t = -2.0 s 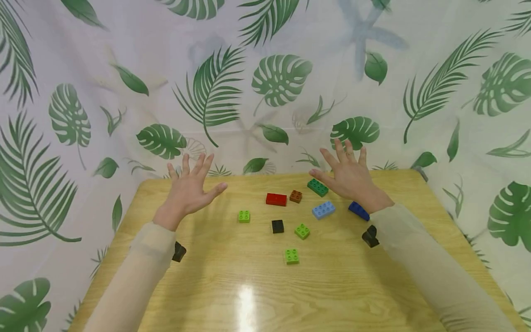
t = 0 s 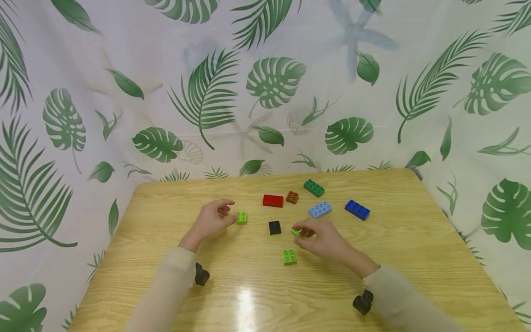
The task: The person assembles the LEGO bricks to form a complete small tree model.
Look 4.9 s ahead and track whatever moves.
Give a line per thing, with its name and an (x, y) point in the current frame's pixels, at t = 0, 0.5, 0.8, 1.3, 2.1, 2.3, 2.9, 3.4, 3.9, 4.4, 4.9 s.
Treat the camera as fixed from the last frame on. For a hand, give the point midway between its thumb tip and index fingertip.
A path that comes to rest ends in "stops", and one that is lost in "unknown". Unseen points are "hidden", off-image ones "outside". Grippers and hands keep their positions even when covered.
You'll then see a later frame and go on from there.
lime green square brick: (241, 218) (241, 218) (241, 217) (241, 219) (260, 229) (267, 234) (282, 248) (287, 252) stops
left hand: (246, 206) (251, 211) (252, 212) (252, 216) (270, 227) (276, 231) (290, 244) (294, 247) stops
right hand: (300, 229) (297, 241) (296, 246) (296, 250) (295, 250) (295, 250) (295, 249) (295, 251) (296, 250) (298, 248) (305, 227)

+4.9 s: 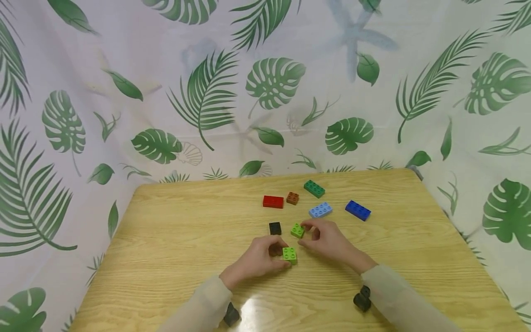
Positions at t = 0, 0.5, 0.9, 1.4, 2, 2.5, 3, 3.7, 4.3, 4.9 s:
lime green square brick: (298, 231) (298, 229) (300, 230) (294, 238) (290, 251) stops
left hand: (295, 250) (296, 250) (296, 250) (296, 251) (295, 251) (295, 252) (295, 250) (277, 202) (282, 197) (282, 199)
right hand: (305, 228) (305, 225) (305, 225) (302, 232) (298, 245) stops

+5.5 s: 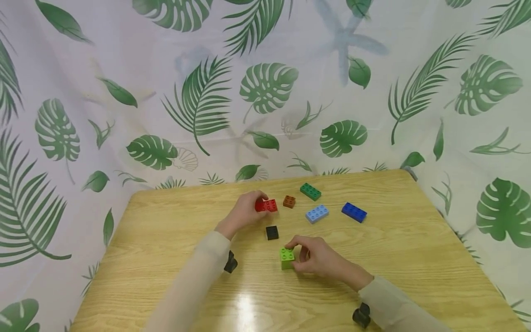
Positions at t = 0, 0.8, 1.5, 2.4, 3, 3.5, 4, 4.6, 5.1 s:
red rectangular brick: (266, 206) (265, 231) (273, 247) stops
left hand: (277, 203) (279, 227) (287, 243) (288, 247) stops
right hand: (295, 250) (294, 249) (294, 248) (294, 249) (295, 249) (301, 237) (318, 210) (316, 213) (310, 217)

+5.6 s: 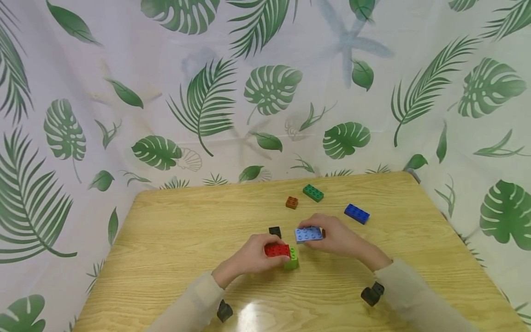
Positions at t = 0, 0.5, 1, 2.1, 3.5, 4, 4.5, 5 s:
light blue rectangular brick: (309, 234) (304, 245) stops
dark blue rectangular brick: (357, 214) (357, 214) (357, 214) (357, 214) (356, 214) (357, 213) (356, 213) (337, 209)
right hand: (307, 230) (302, 240) (300, 242) (300, 243) (361, 206) (361, 211) (359, 211) (343, 207)

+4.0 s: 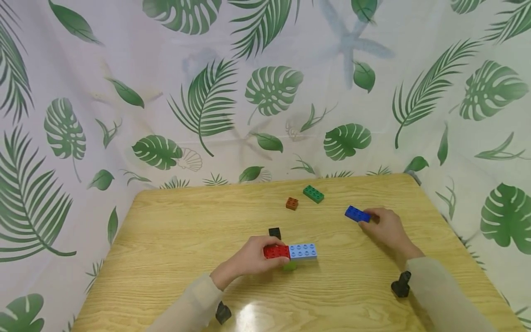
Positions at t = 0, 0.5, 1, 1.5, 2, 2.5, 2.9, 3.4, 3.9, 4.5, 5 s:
dark blue rectangular brick: (358, 215) (356, 215) (338, 210) (310, 220) (293, 236) (287, 246) stops
right hand: (361, 212) (359, 212) (343, 208) (319, 218) (303, 232) (297, 240) stops

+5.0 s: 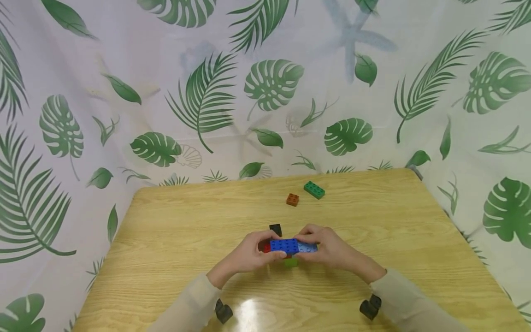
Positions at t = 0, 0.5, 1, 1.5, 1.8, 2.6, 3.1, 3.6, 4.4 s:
brown square brick: (292, 199) (292, 199) (293, 199) (292, 199) (291, 199) (296, 210) (301, 225) (302, 236) (304, 244)
right hand: (299, 239) (304, 208) (301, 196) (299, 197) (299, 197) (304, 206) (308, 221) (310, 231) (310, 238)

